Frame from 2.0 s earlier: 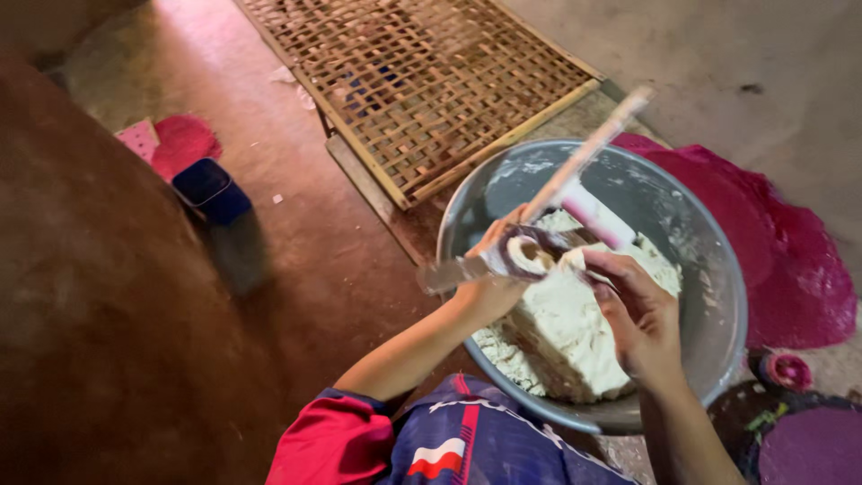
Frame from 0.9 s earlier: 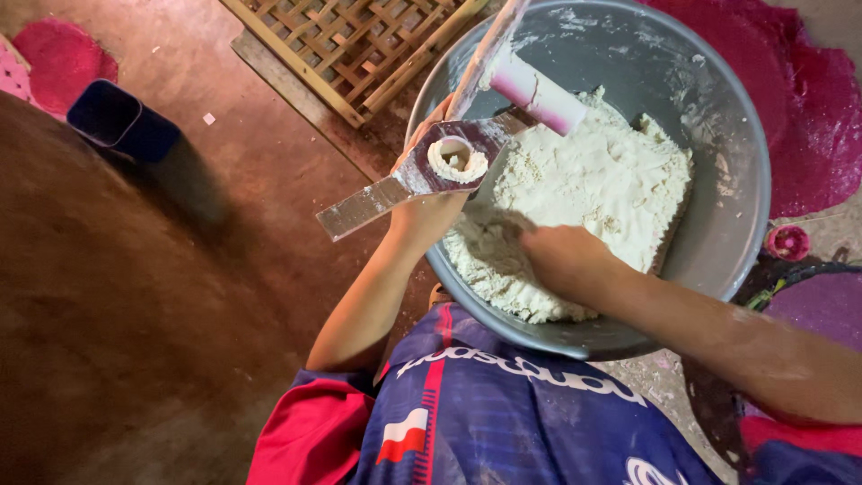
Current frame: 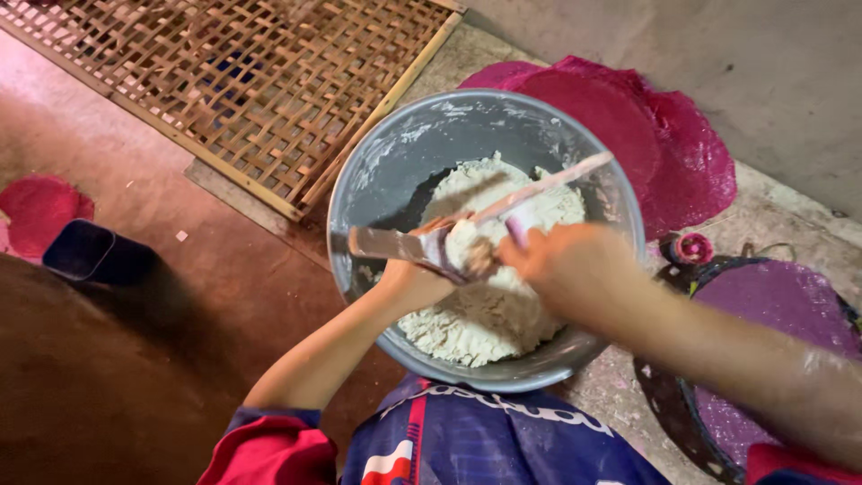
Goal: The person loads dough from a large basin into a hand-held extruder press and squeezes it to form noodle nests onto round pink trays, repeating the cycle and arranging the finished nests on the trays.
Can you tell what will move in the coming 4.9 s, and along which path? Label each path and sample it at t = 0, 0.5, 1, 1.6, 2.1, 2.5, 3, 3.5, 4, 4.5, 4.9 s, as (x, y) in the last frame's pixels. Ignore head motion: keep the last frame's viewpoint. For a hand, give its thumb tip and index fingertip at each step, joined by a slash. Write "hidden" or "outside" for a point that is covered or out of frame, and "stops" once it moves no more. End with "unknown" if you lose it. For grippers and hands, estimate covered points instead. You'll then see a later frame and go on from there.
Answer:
wooden hand-held noodle press: (461, 248) (441, 233) (390, 197) (385, 182) (410, 219) (396, 225) (382, 216) (374, 203) (379, 188) (380, 175) (718, 395)
flat metal dough knife: (496, 256) (474, 246) (426, 208) (472, 239) (481, 234) (433, 245) (440, 236) (445, 227) (452, 215) (432, 317) (432, 317)
left hand: (486, 272)/(472, 223) (448, 255)/(451, 203) (415, 218)/(413, 183) (405, 193)/(357, 131) (398, 221)/(395, 170) (405, 246)/(410, 211) (399, 238)/(386, 171) (389, 216)/(377, 178) (394, 195)/(345, 127) (397, 209)/(397, 185) (670, 417)/(673, 378)
right hand: (543, 267)/(527, 253) (520, 269)/(501, 246) (499, 276)/(472, 231) (506, 271)/(492, 242) (517, 250)/(509, 240) (490, 281)/(470, 256) (513, 270)/(496, 250) (495, 267)/(481, 239) (471, 248)/(465, 223) (467, 297)/(462, 247) outside/(852, 324)

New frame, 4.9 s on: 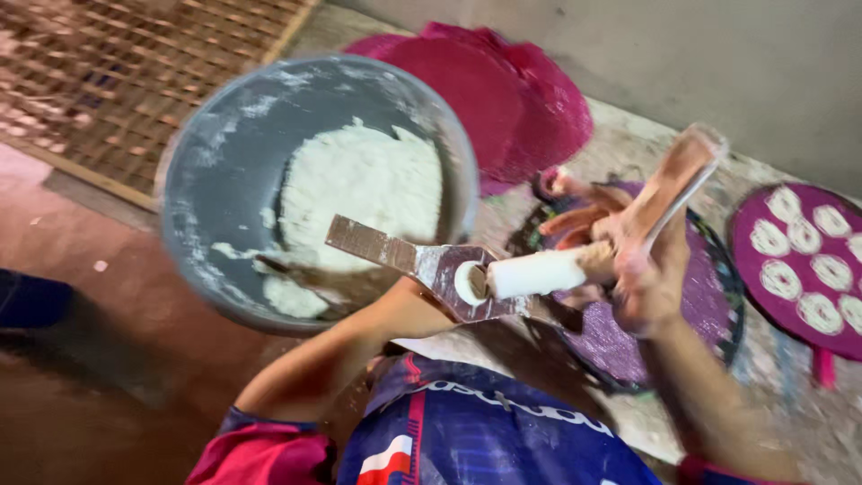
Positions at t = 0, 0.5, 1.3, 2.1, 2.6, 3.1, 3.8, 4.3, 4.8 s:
wooden hand-held noodle press: (519, 276) (668, 313) (658, 319) (664, 285) (664, 275) (659, 275) (783, 301) (771, 307) (802, 319)
white noodle nest: hidden hidden hidden (598, 289) (598, 289) (598, 289) (574, 258) hidden hidden
left hand: (500, 314)/(501, 278) (633, 343)/(656, 304) (573, 200)/(642, 171) (576, 199)/(594, 203) (587, 180)/(602, 190) (586, 241)/(594, 272) (546, 261)/(557, 239) (722, 357)/(767, 308) (743, 370)/(782, 360)
right hand: (633, 253)/(598, 175) (800, 333)/(803, 244) (747, 367)/(671, 376) (713, 324)/(691, 372) (710, 316)/(697, 359) (711, 314)/(682, 325) (806, 356)/(718, 344) (712, 370)/(717, 376) (703, 386)/(717, 423)

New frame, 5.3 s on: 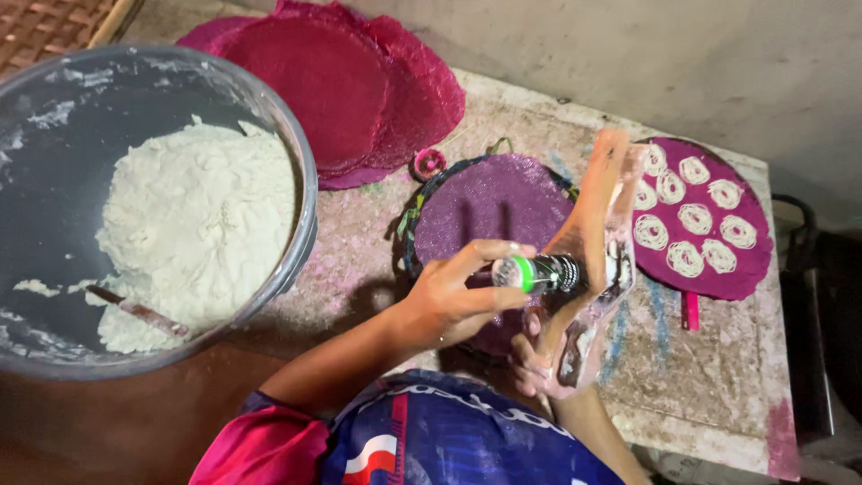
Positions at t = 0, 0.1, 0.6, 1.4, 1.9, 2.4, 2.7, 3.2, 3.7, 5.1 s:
wooden hand-held noodle press: (582, 269) (574, 270) (524, 278) (493, 251) (507, 240) (519, 232) (498, 200) (487, 177) (490, 168) (511, 159)
left hand: (506, 304)/(526, 295) (515, 296)/(472, 254) (420, 179)/(461, 194) (391, 170)/(422, 182) (442, 184)/(472, 211) (434, 185)/(452, 182) (395, 123)/(423, 141) (388, 117)/(414, 136) (396, 106)/(423, 116) (422, 86)/(445, 111)
right hand: (607, 308)/(536, 331) (625, 310)/(526, 325) (576, 302)/(547, 343) (536, 275)/(538, 321) (550, 264)/(543, 286) (561, 260)/(545, 289) (541, 219)/(543, 264) (523, 196)/(535, 224) (529, 189)/(542, 217) (544, 177)/(547, 198)

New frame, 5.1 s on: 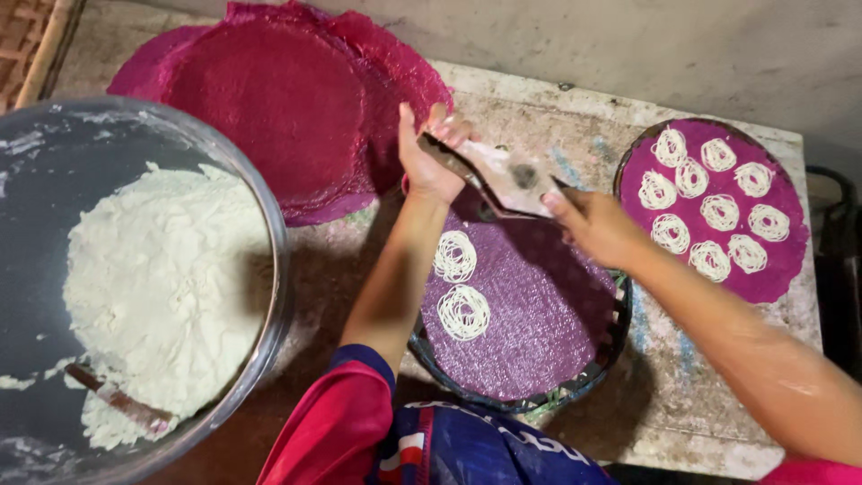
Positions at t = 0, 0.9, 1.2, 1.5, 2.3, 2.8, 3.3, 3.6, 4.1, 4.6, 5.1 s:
wooden hand-held noodle press: (509, 179) (522, 157) (523, 162) (532, 149) outside (101, 331) outside (36, 332) outside outside outside
left hand: (399, 102)/(428, 132) (426, 89)/(456, 105) (474, 129)/(509, 167) (474, 168)/(467, 144) outside/(192, 476) (93, 379)/(125, 357) (42, 376)/(27, 354) (84, 362)/(76, 347) (31, 357)/outside outside outside
right hand: (549, 199)/(553, 214) (563, 177)/(573, 194) (558, 179)/(561, 191) (555, 177)/(563, 176) outside (58, 287)/outside (0, 376)/outside outside outside outside (143, 379)/(164, 366)

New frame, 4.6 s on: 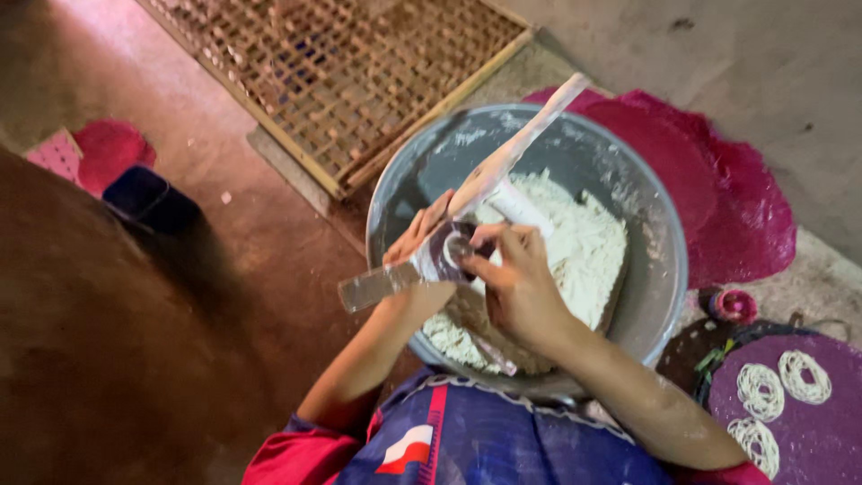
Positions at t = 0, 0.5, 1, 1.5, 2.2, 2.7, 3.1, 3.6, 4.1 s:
wooden hand-held noodle press: (451, 245) (401, 224) (386, 220) (389, 219) (389, 218) (387, 219) (389, 219) (389, 217) (394, 212)
flat metal dough knife: (488, 350) (488, 350) (488, 350) (488, 350) (488, 350) (488, 350) (458, 321) (479, 326) (503, 332)
left hand: (470, 258)/(464, 216) (431, 228)/(415, 202) (416, 226)/(404, 209) (418, 226)/(398, 195) (418, 223)/(403, 199) (417, 226)/(396, 194) (419, 226)/(395, 190) (419, 229)/(397, 192) (424, 221)/(406, 188)
right hand: (505, 285)/(463, 255) (470, 329)/(476, 326) (384, 236)/(378, 216) (379, 245)/(371, 225) (391, 238)/(389, 221) (457, 229)/(442, 228) (474, 331)/(484, 316) (461, 272)/(470, 278) (539, 337)/(515, 324)

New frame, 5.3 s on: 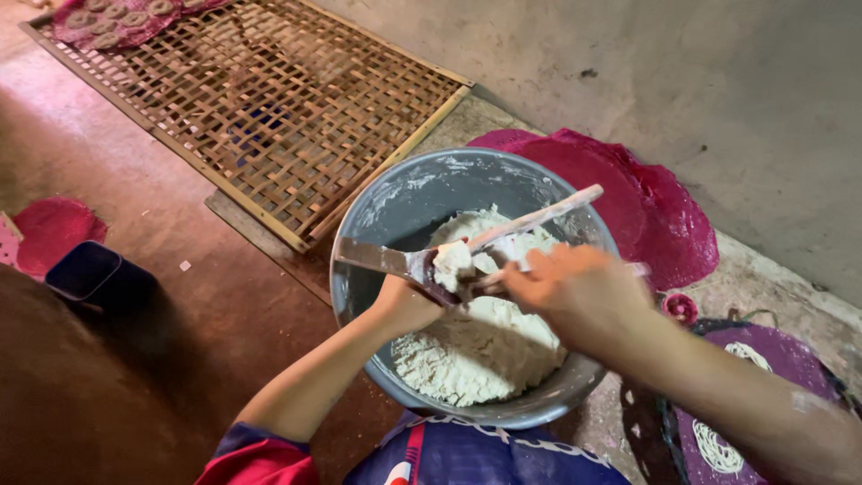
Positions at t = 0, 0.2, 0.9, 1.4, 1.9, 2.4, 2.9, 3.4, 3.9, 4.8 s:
wooden hand-held noodle press: (444, 267) (436, 269) (426, 263) (419, 257) (398, 234) (425, 220) (446, 259) (436, 269) (414, 245) (515, 300)
flat metal dough knife: (488, 280) (490, 281) (506, 263) (496, 233) (510, 236) (496, 247) (483, 261) (474, 266) (408, 211) hidden
left hand: (469, 294)/(462, 251) (444, 283)/(443, 240) (433, 273)/(434, 215) (409, 263)/(415, 226) (414, 243)/(408, 201) (434, 228)/(418, 183) (444, 260)/(443, 212) (444, 291)/(440, 230) (426, 259)/(411, 210) (484, 343)/(498, 313)
right hand: (536, 294)/(520, 279) (538, 297)/(513, 279) (582, 296)/(561, 281) (593, 277)/(569, 253) (568, 279)/(547, 249) (502, 275)/(497, 252) (513, 282)/(503, 271) (525, 294)/(509, 279) (477, 287)/(451, 239) (613, 289)/(589, 214)

